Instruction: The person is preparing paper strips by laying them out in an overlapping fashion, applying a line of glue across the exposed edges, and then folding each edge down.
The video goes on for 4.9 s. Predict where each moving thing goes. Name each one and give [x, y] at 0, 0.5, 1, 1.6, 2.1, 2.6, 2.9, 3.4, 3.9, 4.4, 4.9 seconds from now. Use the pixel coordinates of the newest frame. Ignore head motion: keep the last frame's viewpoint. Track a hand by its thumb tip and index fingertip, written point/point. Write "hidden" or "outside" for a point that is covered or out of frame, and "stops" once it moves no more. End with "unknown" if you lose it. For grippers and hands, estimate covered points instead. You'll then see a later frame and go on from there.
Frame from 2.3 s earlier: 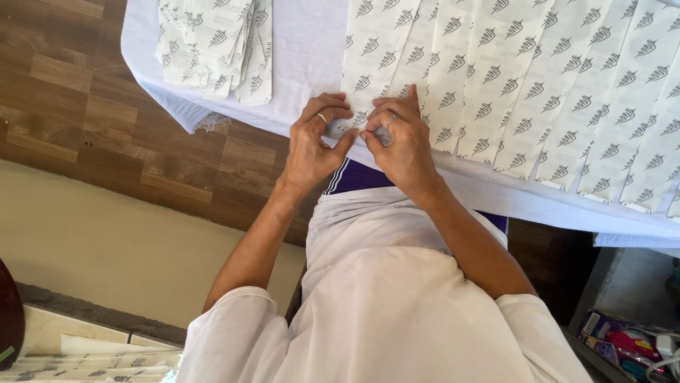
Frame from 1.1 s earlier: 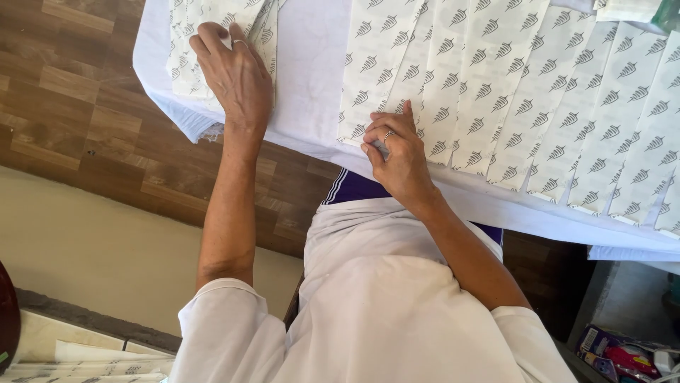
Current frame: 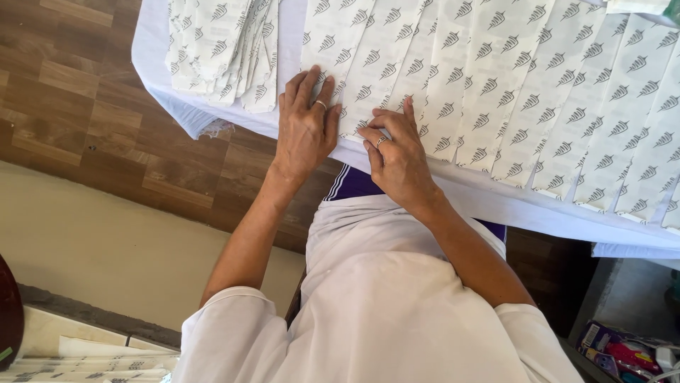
left hand: [336, 100]/[330, 78] [306, 127]/[314, 115] [308, 127]/[307, 122] [302, 118]/[309, 112] [304, 119]/[322, 111] [374, 113]/[397, 118] [495, 119]/[531, 126] outside outside outside outside
right hand: [368, 136]/[358, 130] [326, 134]/[327, 125] [316, 132]/[324, 130] [325, 129]/[328, 127] [350, 107]/[354, 93] unknown

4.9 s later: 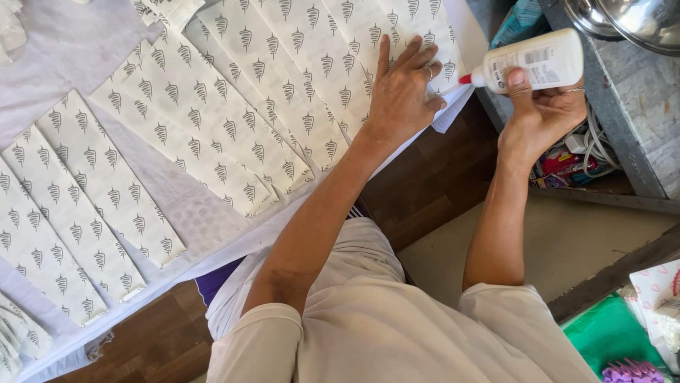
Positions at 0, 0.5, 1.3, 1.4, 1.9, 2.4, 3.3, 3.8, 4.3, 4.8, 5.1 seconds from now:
white glue bottle with red tip: [529, 64] [552, 70] [552, 76] [552, 76] [514, 73] [509, 72] [488, 90] [486, 95] [458, 103] [455, 102] [500, 95]
left hand: [442, 103]/[438, 69] [450, 95]/[438, 70] [454, 94]/[437, 73] [451, 88]/[436, 74] [432, 80]/[438, 72] [416, 76]/[437, 65] [405, 116]/[401, 97] [408, 130]/[399, 99] [387, 109]/[400, 97] [381, 107]/[400, 97] [379, 106]/[401, 96]
right hand: [511, 70]/[532, 61] [537, 72]/[559, 63] [538, 79]/[561, 67] [538, 80]/[559, 68] [501, 77]/[523, 65] [497, 78]/[515, 68] [477, 96]/[497, 83] [472, 100]/[491, 90] [448, 110]/[468, 95] [447, 108]/[468, 93] [487, 100]/[508, 83]

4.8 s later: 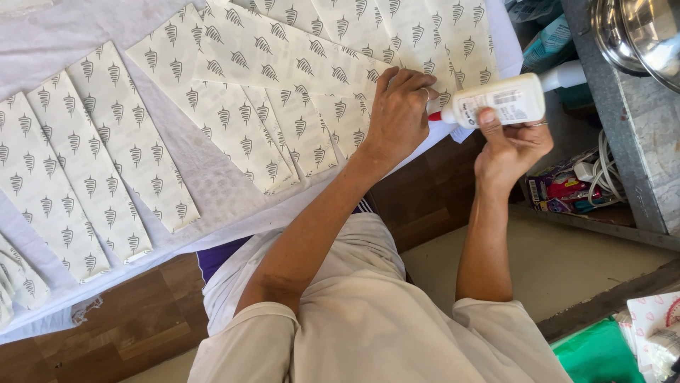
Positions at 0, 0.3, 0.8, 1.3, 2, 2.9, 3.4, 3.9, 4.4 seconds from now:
white glue bottle with red tip: [494, 103] [539, 102] [486, 107] [460, 112] [446, 119] [456, 113] [490, 118] [499, 120] [464, 118]
white leaf-print paper strip: [295, 56] [295, 56] [295, 56] [295, 56] [295, 56] [295, 56] [286, 60] [235, 86] [186, 117]
left hand: [414, 102]/[435, 94] [414, 100]/[437, 93] [394, 117]/[395, 113] [393, 142]/[398, 112] [394, 144]/[396, 111] [379, 114]/[395, 109] [392, 88]/[372, 83] [304, 123]/[299, 130] [242, 202]/[230, 192]
right hand: [486, 108]/[507, 96] [526, 105]/[548, 92] [476, 115]/[495, 101] [446, 124]/[469, 108] [435, 130]/[460, 113] [444, 119]/[468, 106] [484, 125]/[502, 110] [492, 125]/[510, 112] [457, 127]/[478, 105]

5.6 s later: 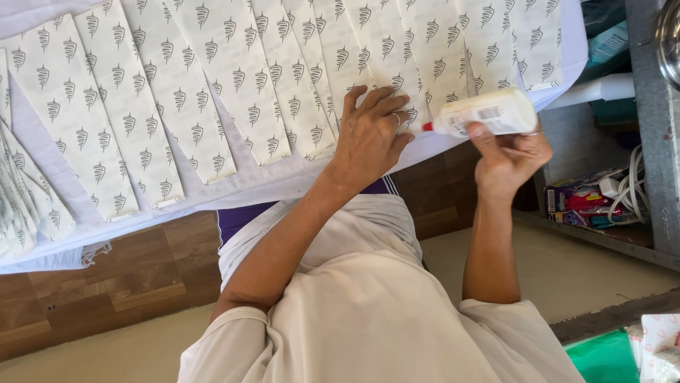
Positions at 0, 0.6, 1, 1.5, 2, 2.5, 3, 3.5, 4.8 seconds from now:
white glue bottle with red tip: [486, 115] [468, 115] [458, 114] [479, 113] [453, 112] [414, 117] [427, 116] [434, 112] [434, 116]
left hand: [406, 137]/[406, 118] [391, 121]/[406, 116] [387, 119]/[406, 115] [347, 118]/[350, 115] [365, 140]/[361, 119] [366, 154]/[360, 119] [358, 133]/[360, 117] [344, 124]/[358, 118] [306, 129]/[307, 123]
right hand: [472, 128]/[500, 109] [454, 125]/[483, 107] [448, 122]/[474, 106] [471, 122]/[494, 104] [443, 117]/[470, 95] [407, 132]/[429, 107] [417, 129]/[441, 104] [424, 125]/[448, 103] [430, 124]/[447, 102]

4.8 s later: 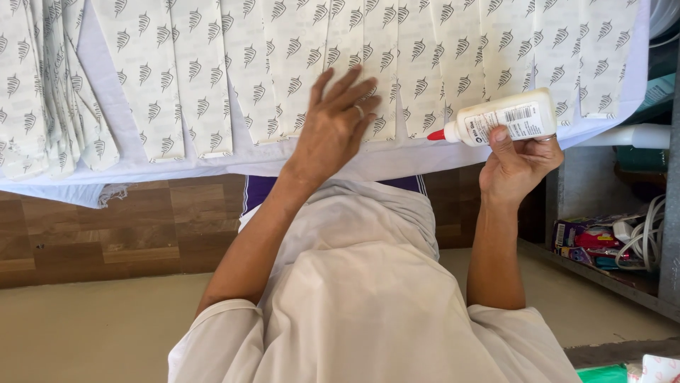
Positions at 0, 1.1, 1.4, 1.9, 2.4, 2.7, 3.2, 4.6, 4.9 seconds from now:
white glue bottle with red tip: [503, 119] [448, 113] [412, 117] [446, 117] [469, 115] [451, 111] [418, 111] [365, 120] [418, 111]
left hand: [370, 110]/[372, 103] [380, 143]/[380, 114] [376, 150]/[378, 113] [376, 131]/[379, 112] [364, 118]/[378, 112] [323, 116]/[330, 115] [333, 132]/[333, 126] [310, 136]/[325, 132] [307, 138]/[327, 132]
right hand: [497, 126]/[518, 109] [435, 125]/[461, 103] [404, 131]/[424, 110] [436, 129]/[462, 106] [457, 124]/[484, 101] [444, 117]/[470, 95] [411, 121]/[431, 99] [361, 133]/[375, 111] [411, 123]/[431, 100]

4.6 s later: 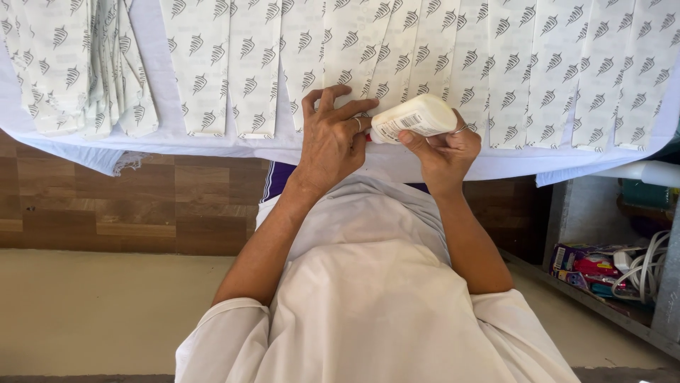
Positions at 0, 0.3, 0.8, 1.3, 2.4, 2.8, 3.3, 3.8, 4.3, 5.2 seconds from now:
white glue bottle with red tip: [414, 119] [465, 117] [458, 109] [445, 109] [390, 113] [386, 114] [376, 116] [422, 110] [356, 103] [343, 105]
left hand: [359, 127]/[375, 126] [356, 129]/[377, 126] [329, 109]/[346, 99] [288, 107]/[311, 75] [330, 149]/[343, 120] [334, 150]/[340, 118] [328, 135]/[341, 118] [317, 124]/[344, 115] [292, 134]/[290, 118] [290, 127]/[290, 116]
right hand: [408, 131]/[426, 111] [457, 128]/[480, 108] [455, 118]/[470, 104] [441, 118]/[457, 105] [383, 128]/[399, 104] [377, 128]/[395, 101] [370, 130]/[387, 108] [416, 121]/[436, 102] [351, 118]/[368, 91] [335, 119]/[352, 98]

